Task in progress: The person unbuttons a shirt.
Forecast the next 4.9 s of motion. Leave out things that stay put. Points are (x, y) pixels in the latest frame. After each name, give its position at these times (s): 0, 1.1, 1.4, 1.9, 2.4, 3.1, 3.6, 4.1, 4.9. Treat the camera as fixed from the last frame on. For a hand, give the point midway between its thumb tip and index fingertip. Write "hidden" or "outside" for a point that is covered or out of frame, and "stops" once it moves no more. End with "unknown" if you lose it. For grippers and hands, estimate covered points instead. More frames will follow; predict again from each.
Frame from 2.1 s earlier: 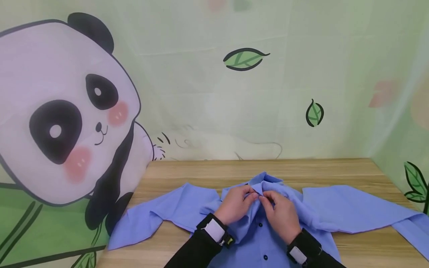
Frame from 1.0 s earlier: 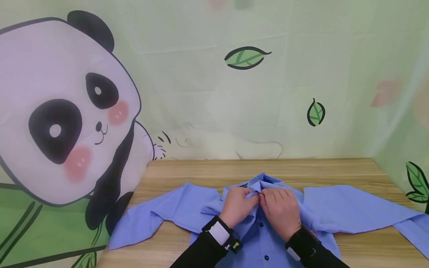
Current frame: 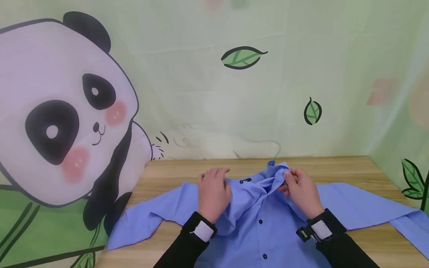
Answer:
left hand: (231, 175) (254, 195) (254, 195) (254, 194) (254, 192) (231, 184) (257, 202) (257, 203) (253, 207)
right hand: (276, 170) (255, 195) (256, 195) (258, 192) (257, 193) (278, 179) (269, 181) (258, 189) (256, 204)

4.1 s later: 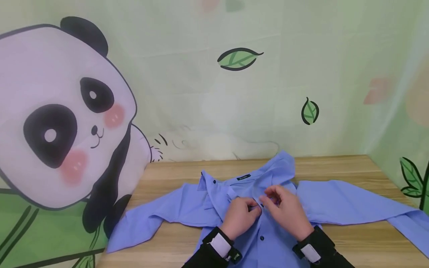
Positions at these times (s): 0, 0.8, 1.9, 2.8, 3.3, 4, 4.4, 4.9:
left hand: (255, 204) (251, 207) (253, 207) (251, 202) (228, 193) (252, 211) (251, 216) (251, 208)
right hand: (256, 190) (255, 205) (256, 206) (260, 204) unknown

